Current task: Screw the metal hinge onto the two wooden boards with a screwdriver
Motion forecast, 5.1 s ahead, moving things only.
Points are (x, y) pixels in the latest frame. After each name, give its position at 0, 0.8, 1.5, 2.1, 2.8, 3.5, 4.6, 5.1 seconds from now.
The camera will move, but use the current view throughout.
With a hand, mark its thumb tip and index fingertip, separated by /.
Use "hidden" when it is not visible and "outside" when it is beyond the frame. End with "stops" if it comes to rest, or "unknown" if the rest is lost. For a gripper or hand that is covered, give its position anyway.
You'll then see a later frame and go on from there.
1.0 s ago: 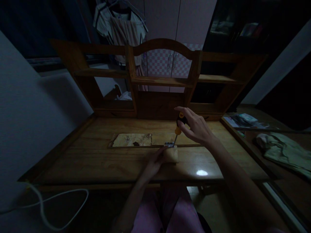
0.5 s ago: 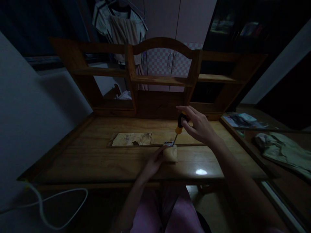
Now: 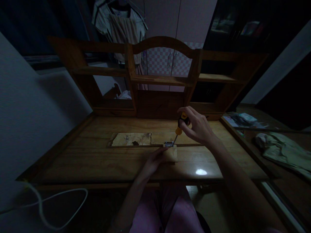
right hand: (181, 121)/(178, 114) (176, 119)/(175, 111) (178, 113)/(181, 114) (177, 117)/(175, 113) (176, 119)/(171, 106) (172, 118)/(173, 113) (174, 117)/(174, 114) (176, 119)/(176, 113)

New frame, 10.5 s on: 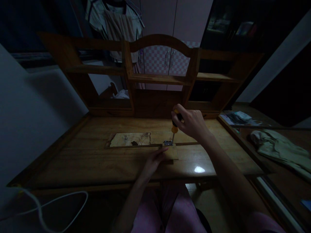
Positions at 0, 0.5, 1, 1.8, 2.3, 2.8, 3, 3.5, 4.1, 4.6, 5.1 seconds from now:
right hand: (173, 114)/(174, 112) (170, 116)/(175, 114) (171, 117)/(175, 115) (176, 120)/(170, 108) (172, 120)/(172, 108) (177, 120)/(172, 109) (174, 120)/(173, 108) (176, 120)/(172, 107) (176, 120)/(172, 108) (175, 120)/(172, 109) (176, 117)/(173, 107)

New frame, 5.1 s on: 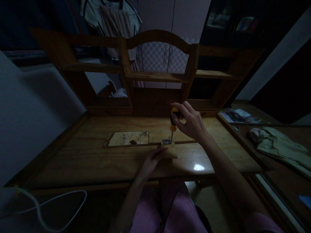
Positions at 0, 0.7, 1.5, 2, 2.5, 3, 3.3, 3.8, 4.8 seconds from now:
right hand: (174, 115)/(171, 105) (173, 115)/(172, 106) (173, 112)/(176, 112) (174, 118)/(173, 110) (176, 120)/(169, 108) (177, 120)/(170, 106) (171, 120)/(171, 110) (172, 118)/(170, 109) (174, 118)/(172, 106)

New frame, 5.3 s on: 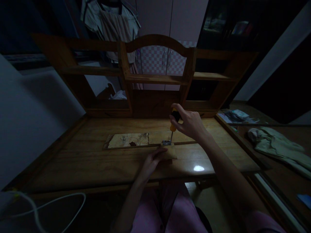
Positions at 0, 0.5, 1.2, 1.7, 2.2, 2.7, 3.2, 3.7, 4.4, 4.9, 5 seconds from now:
yellow and black screwdriver: (173, 127) (173, 127) (172, 127) (172, 127) (172, 127) (173, 127) (174, 128) (174, 129) (177, 129) (183, 125) (184, 125)
right hand: (172, 117)/(171, 108) (174, 119)/(169, 104) (174, 118)/(169, 105) (169, 120)/(172, 108) (172, 119)/(173, 109) (172, 120)/(171, 110) (171, 120)/(171, 111) (170, 121)/(172, 111) (172, 121)/(176, 110) (181, 114)/(187, 105) (182, 113)/(189, 104)

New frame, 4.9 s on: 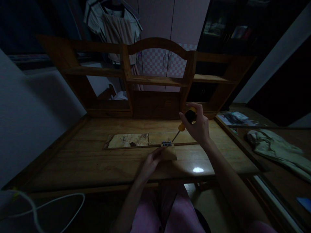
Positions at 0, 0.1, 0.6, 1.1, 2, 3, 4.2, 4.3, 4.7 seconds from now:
yellow and black screwdriver: (183, 126) (184, 126) (178, 129) (177, 130) (181, 126) (180, 127) (177, 128) (176, 127) (174, 126)
right hand: (181, 115)/(187, 106) (182, 114)/(189, 106) (174, 120)/(179, 110) (174, 121)/(178, 111) (179, 117)/(185, 108) (177, 118)/(182, 109) (175, 119)/(179, 110) (176, 121)/(177, 108) (171, 118)/(175, 110)

